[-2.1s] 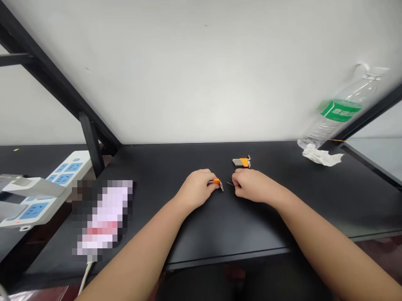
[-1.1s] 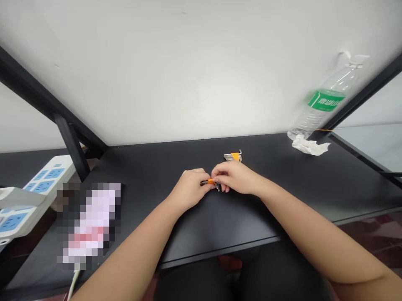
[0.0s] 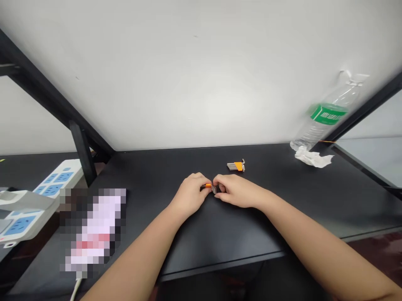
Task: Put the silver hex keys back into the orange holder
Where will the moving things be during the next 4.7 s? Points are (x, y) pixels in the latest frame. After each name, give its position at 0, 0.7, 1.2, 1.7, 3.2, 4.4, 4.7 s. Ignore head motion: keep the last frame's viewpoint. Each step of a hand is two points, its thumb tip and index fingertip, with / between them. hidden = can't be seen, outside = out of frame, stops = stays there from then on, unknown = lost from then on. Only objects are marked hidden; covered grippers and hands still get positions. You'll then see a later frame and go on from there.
orange holder with hex key set: (208, 186) (201, 179) (205, 173) (203, 168) stops
orange hex key holder: (239, 166) (238, 169) (229, 173) (226, 180) (228, 188) (227, 188) (224, 188)
left hand: (208, 187)/(213, 190) (198, 180)/(203, 177) (201, 180)/(207, 174) (201, 180)/(205, 166) (204, 174)/(205, 163) (220, 192)/(219, 179) (223, 194)/(218, 191)
right hand: (220, 195)/(218, 190) (241, 173)/(236, 170) (231, 172)/(223, 165) (226, 177)/(219, 166) (233, 180)/(233, 181) (232, 184)/(227, 183) (230, 185)/(226, 185)

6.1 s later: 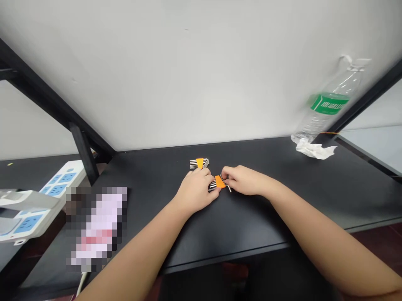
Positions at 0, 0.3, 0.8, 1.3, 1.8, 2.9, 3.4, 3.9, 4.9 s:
left hand: (218, 188)/(212, 188) (218, 188)/(212, 187) (218, 187)/(211, 188) (218, 188)/(212, 187) (219, 187)/(212, 186) (219, 188)/(213, 185) (219, 188)/(215, 183) (224, 186)/(221, 180) (220, 187)/(218, 181)
right hand: (228, 181)/(228, 183) (229, 182)/(230, 182) (231, 181)/(227, 178) (232, 182)/(229, 181) (230, 180)/(230, 180) (226, 173)/(224, 177) (224, 175)/(223, 177) (226, 175)/(223, 178) (229, 176)/(225, 176)

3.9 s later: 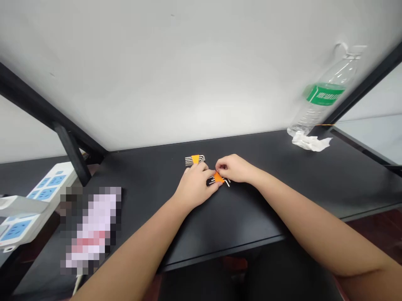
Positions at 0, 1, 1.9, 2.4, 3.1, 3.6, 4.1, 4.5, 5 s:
left hand: (220, 182)/(217, 176) (217, 183)/(215, 178) (217, 183)/(215, 177) (217, 183)/(215, 177) (216, 183)/(213, 176) (215, 182)/(215, 176) (213, 183)/(212, 175) stops
right hand: (222, 171)/(220, 174) (225, 172)/(222, 173) (229, 171)/(227, 172) (230, 174)/(227, 178) (220, 173)/(225, 174) (228, 180)/(227, 176) (231, 166)/(227, 162) (215, 169)/(214, 173) (221, 168)/(221, 175)

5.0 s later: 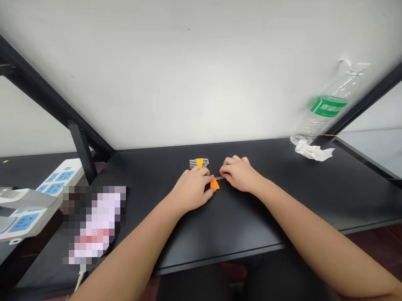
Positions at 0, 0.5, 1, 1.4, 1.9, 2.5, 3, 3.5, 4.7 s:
orange hex key holder: (214, 184) (208, 187) (210, 189) (209, 181) (206, 169) (211, 170) (212, 175) stops
large silver hex key: hidden hidden (241, 169) (232, 181) (222, 172) (225, 174) (217, 181) (211, 180) (213, 182)
silver hex key: hidden hidden hidden hidden hidden hidden hidden (243, 168) (221, 177)
left hand: (215, 188)/(215, 182) (207, 193)/(209, 185) (207, 196)/(209, 185) (207, 186)/(210, 176) (208, 174)/(204, 163) (212, 176)/(208, 164) (215, 183)/(216, 166) stops
right hand: (224, 172)/(224, 179) (226, 166)/(224, 171) (251, 171)/(248, 171) (244, 180)/(241, 182) (233, 172)/(228, 175) (227, 176)/(225, 177) (217, 178)/(218, 178) (250, 167)/(248, 168) (226, 177)/(220, 180)

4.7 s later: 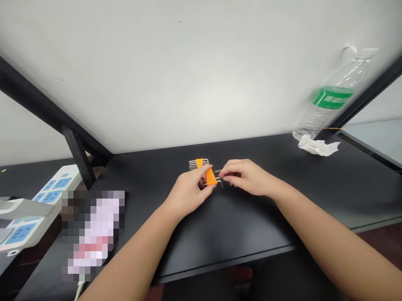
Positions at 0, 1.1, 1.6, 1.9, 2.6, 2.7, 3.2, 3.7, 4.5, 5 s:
silver hex key: (221, 178) (212, 180) (212, 180) (211, 179) hidden hidden hidden hidden hidden hidden
silver hex key: hidden (243, 166) (240, 173) (223, 175) (223, 175) (223, 173) (220, 178) (214, 179) hidden hidden
silver hex key: hidden hidden hidden hidden hidden hidden hidden (244, 164) (221, 175) (222, 174)
right hand: (227, 178)/(220, 181) (241, 166)/(240, 168) (249, 175)/(248, 174) (232, 174)/(231, 176) (229, 174)/(226, 179) (231, 172)/(228, 176) (228, 177)/(224, 182) (244, 167)/(241, 167) (229, 175)/(226, 178) (229, 174)/(227, 178)

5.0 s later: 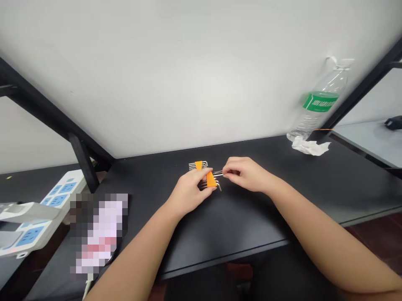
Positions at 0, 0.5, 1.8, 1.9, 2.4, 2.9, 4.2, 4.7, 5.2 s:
small silver hex key: hidden hidden (224, 174) (229, 178) (220, 176) (220, 177) (208, 173) (209, 174) hidden
thin silver hex key: (220, 169) (220, 169) (220, 169) (220, 169) (220, 169) (220, 169) hidden (229, 172) (219, 172)
right hand: (226, 174)/(225, 178) (226, 175)/(223, 179) (231, 176)/(231, 178) (237, 180)/(237, 182) (234, 184)/(232, 184) (234, 184)/(233, 185) (231, 171)/(231, 176) (237, 173)/(237, 176) (230, 178)/(229, 179)

